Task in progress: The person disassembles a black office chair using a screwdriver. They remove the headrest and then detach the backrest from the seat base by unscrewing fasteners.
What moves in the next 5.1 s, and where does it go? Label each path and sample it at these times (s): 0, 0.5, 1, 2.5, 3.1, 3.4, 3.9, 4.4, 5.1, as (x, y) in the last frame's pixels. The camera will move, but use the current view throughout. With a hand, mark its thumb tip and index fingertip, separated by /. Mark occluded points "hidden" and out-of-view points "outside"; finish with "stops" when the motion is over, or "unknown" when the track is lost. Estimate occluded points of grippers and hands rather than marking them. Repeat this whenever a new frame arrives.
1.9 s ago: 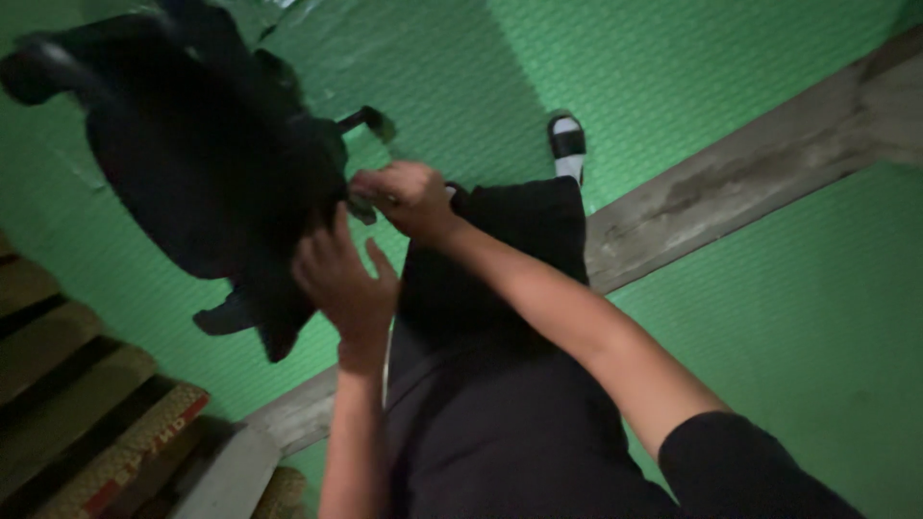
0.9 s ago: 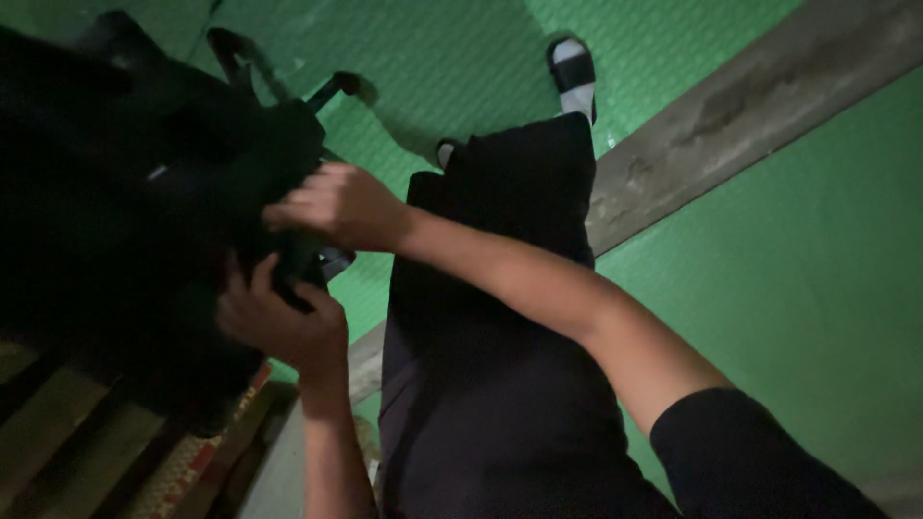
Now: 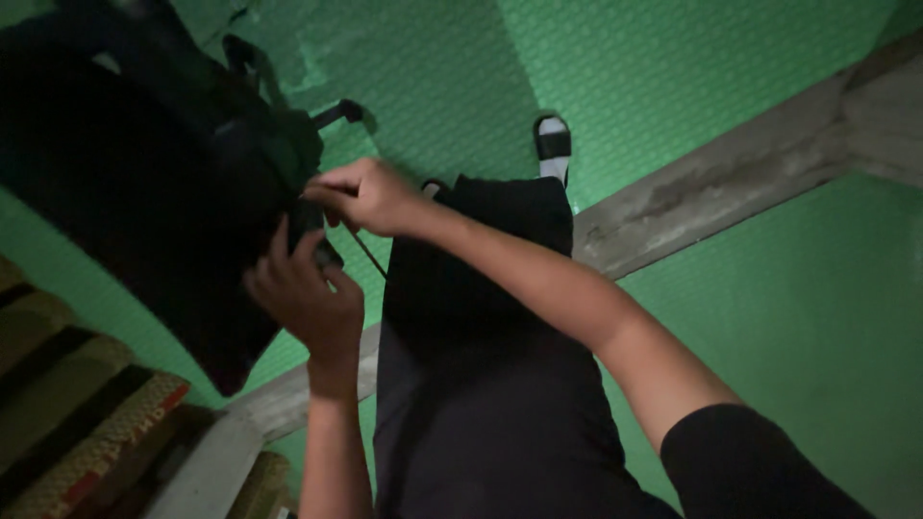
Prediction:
L-shaped metal hex key screwdriver: (361, 245) hidden hidden (398, 212) (402, 201) (409, 193) (402, 214) (401, 179) (351, 207)
left hand: (320, 265)/(315, 234) (309, 268)/(285, 245) (314, 270)/(292, 247) (351, 331)/(321, 301) (356, 316)/(324, 266) (360, 324)/(337, 273) (373, 300)/(334, 251) (367, 306)/(346, 267) (369, 312)/(354, 269)
right hand: (313, 200)/(309, 202) (326, 204)/(318, 198) (313, 205)/(306, 200) (402, 264)/(404, 238) (394, 226)/(394, 229) (381, 208)/(402, 211) (398, 235)/(395, 247) (357, 162)/(342, 169) (344, 166)/(343, 178)

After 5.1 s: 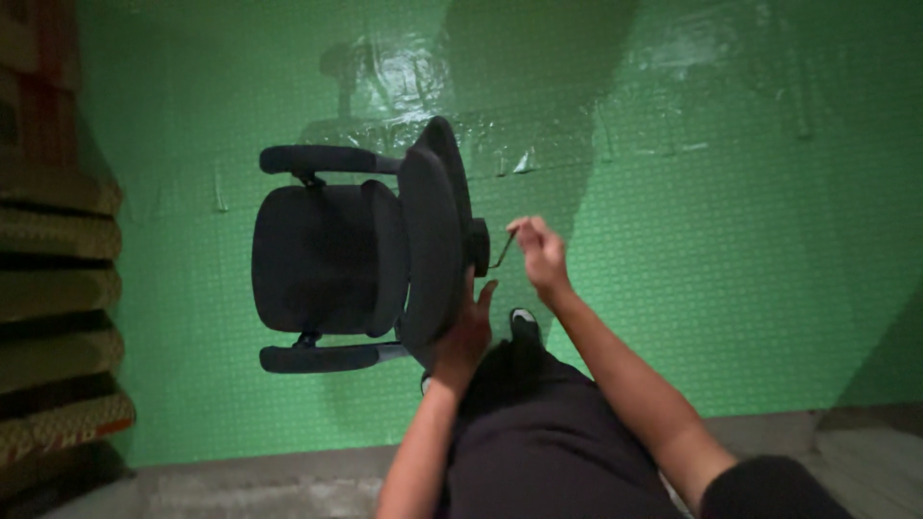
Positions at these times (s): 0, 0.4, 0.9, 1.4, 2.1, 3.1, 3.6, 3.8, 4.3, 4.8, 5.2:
L-shaped metal hex key screwdriver: (506, 247) (504, 304) (490, 295) (490, 261) (476, 305) (477, 277) (479, 314) (480, 303) (464, 254) (462, 319) (466, 309)
left hand: (475, 313)/(488, 280) (475, 294)/(470, 275) (492, 302)/(472, 284) (495, 354)/(487, 343) (466, 308)/(472, 296) (467, 303)/(474, 291) (466, 297)/(476, 302) (472, 296)/(476, 293) (460, 311)/(461, 302) (453, 312)/(463, 303) (457, 331)/(461, 326)
right hand: (523, 223)/(508, 233) (509, 327)/(509, 309) (479, 285)/(472, 284) (492, 249)/(497, 237) (475, 346)/(472, 334) (486, 273)/(485, 262) (484, 327)/(480, 331) (481, 319)/(478, 316) (463, 256)/(463, 249) (476, 334)/(462, 331) (479, 285)/(463, 297)

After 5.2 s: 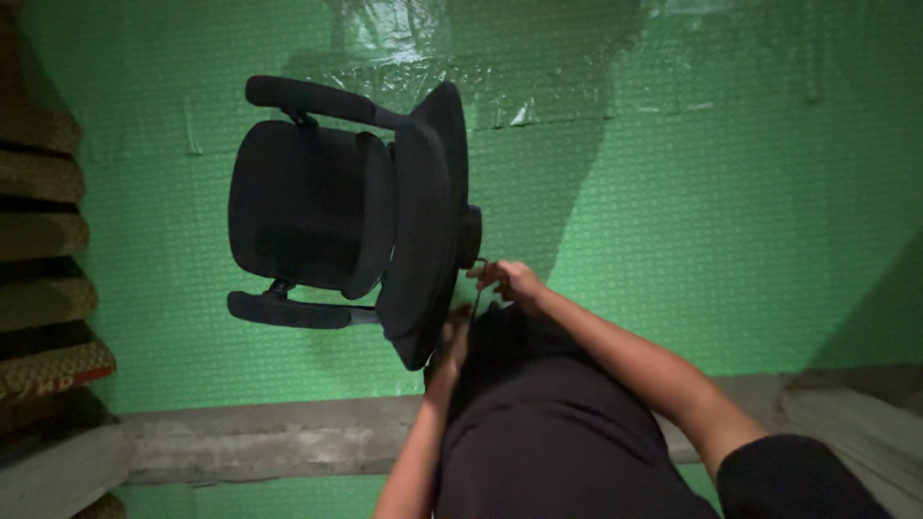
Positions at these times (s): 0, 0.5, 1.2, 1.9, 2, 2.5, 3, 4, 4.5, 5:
L-shaped metal hex key screwdriver: (479, 290) (467, 284) (476, 277) (462, 239) (464, 237) (454, 234) (446, 257) (473, 255) (466, 257) (465, 262)
left hand: (467, 311)/(470, 305) (462, 299)/(449, 291) (468, 271)/(474, 262) (457, 261)/(460, 259) (453, 255)/(459, 255) (447, 251)/(455, 245) (426, 279)/(434, 272) (437, 272)/(433, 265) (459, 297)/(469, 295) (436, 293)/(443, 291)
right hand: (494, 266)/(476, 277) (478, 264)/(463, 275) (485, 270)/(469, 272) (474, 251)/(468, 247) (471, 241)/(464, 235) (463, 254)/(459, 253) (449, 260)/(443, 262) (468, 241)/(462, 243) (458, 225)/(448, 234) (458, 224)/(449, 231)

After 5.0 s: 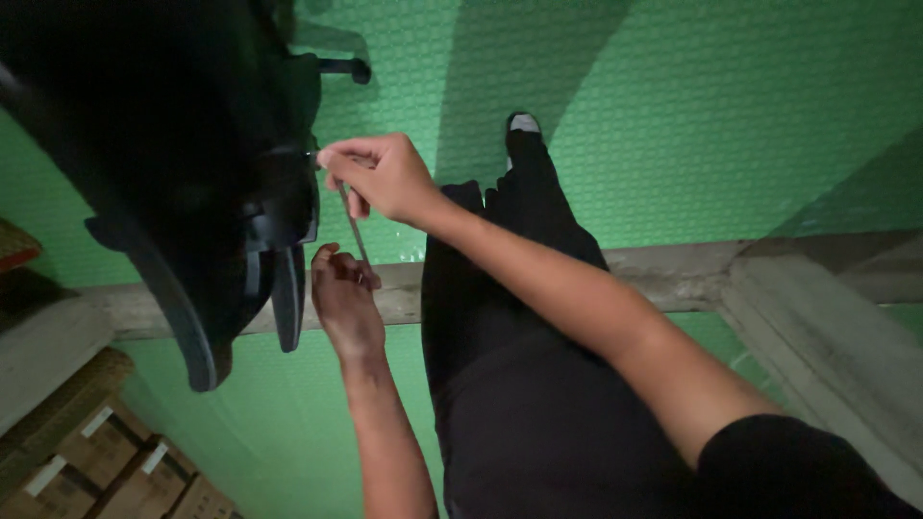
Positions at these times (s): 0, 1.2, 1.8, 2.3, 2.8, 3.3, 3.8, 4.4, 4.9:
L-shaped metal hex key screwdriver: (350, 219) (362, 189) (386, 202) (432, 180) (414, 190) (417, 159) (386, 184) (409, 175) (411, 176)
left hand: (322, 257)/(335, 249) (357, 268)/(324, 263) (371, 256)/(320, 246) (373, 274)/(328, 259) (374, 272)/(325, 256) (383, 268)/(347, 266) (400, 259)/(367, 238) (409, 308)/(388, 257) (392, 322)/(377, 289)
right hand: (325, 157)/(318, 162) (332, 179)/(328, 166) (363, 144)/(350, 138) (394, 135)/(385, 123) (380, 136)/(369, 130) (389, 131)/(381, 122) (373, 138)/(363, 125) (393, 262)/(367, 248) (405, 184)/(400, 188)

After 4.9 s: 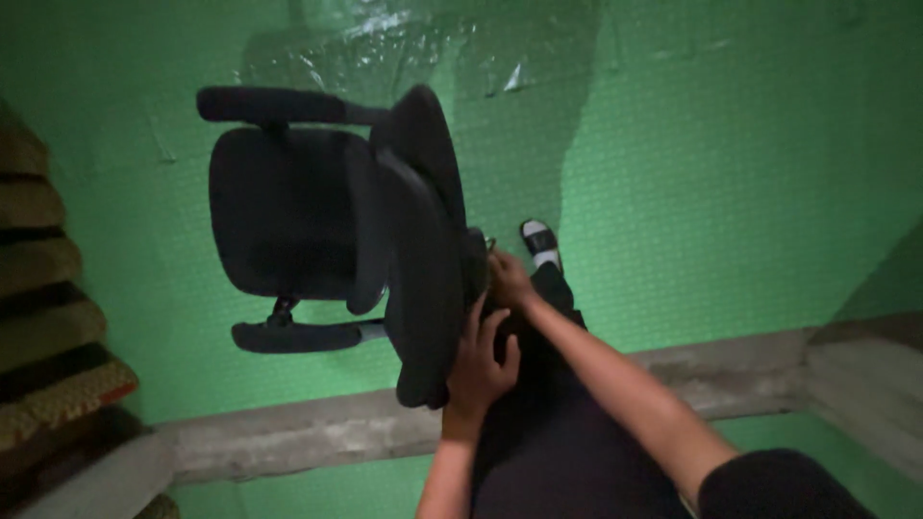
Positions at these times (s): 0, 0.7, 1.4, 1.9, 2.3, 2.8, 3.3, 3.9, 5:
L-shaped metal hex key screwdriver: (490, 249) (498, 229) (482, 280) (476, 267) (469, 216) (464, 282) (463, 269) (462, 252) (461, 268)
left hand: (511, 336)/(502, 311) (508, 376)/(501, 356) (493, 329)/(509, 325) (471, 295)/(480, 289) (478, 290)/(480, 277) (464, 302)/(461, 287) (468, 307)/(465, 289) (461, 302)/(458, 288) (464, 308)/(464, 295)
right hand: (488, 255)/(480, 259) (490, 204)/(487, 189) (505, 318)/(488, 313) (487, 249)/(478, 244) (474, 244)/(474, 217) (479, 285)/(461, 277) (470, 271)/(469, 256) (466, 245)/(468, 231) (467, 270)/(461, 255)

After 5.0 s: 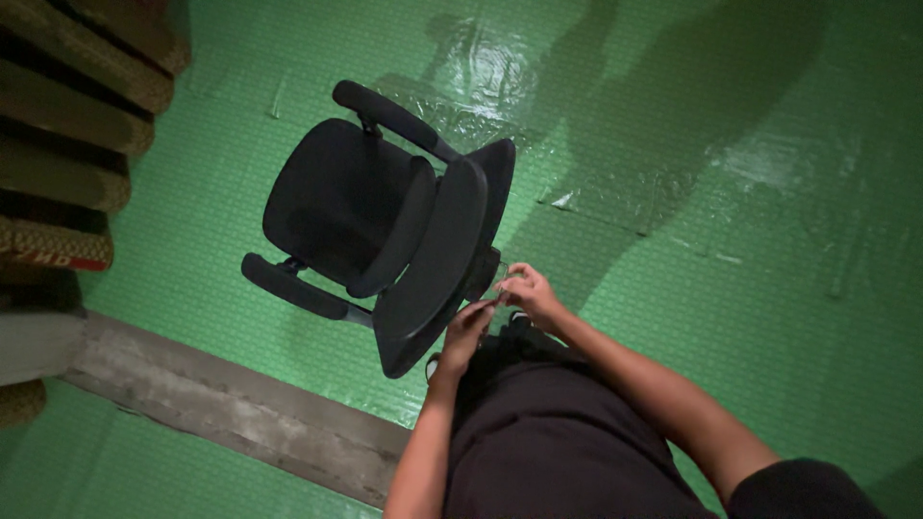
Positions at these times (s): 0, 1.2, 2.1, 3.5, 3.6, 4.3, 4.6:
L-shaped metal hex key screwdriver: (503, 283) (519, 243) (510, 268) (556, 271) (564, 276) (506, 300) (504, 302)
left hand: (489, 315)/(492, 308) (469, 306)/(473, 302) (480, 300)/(476, 292) (467, 282)/(478, 261) (475, 273)/(483, 259) (486, 290)/(495, 281) (490, 280)/(497, 272)
right hand: (508, 285)/(508, 274) (509, 272)/(503, 269) (500, 273)/(501, 268) (554, 308)/(550, 300) (555, 309)/(552, 304) (488, 290)/(503, 255) (493, 304)/(498, 274)

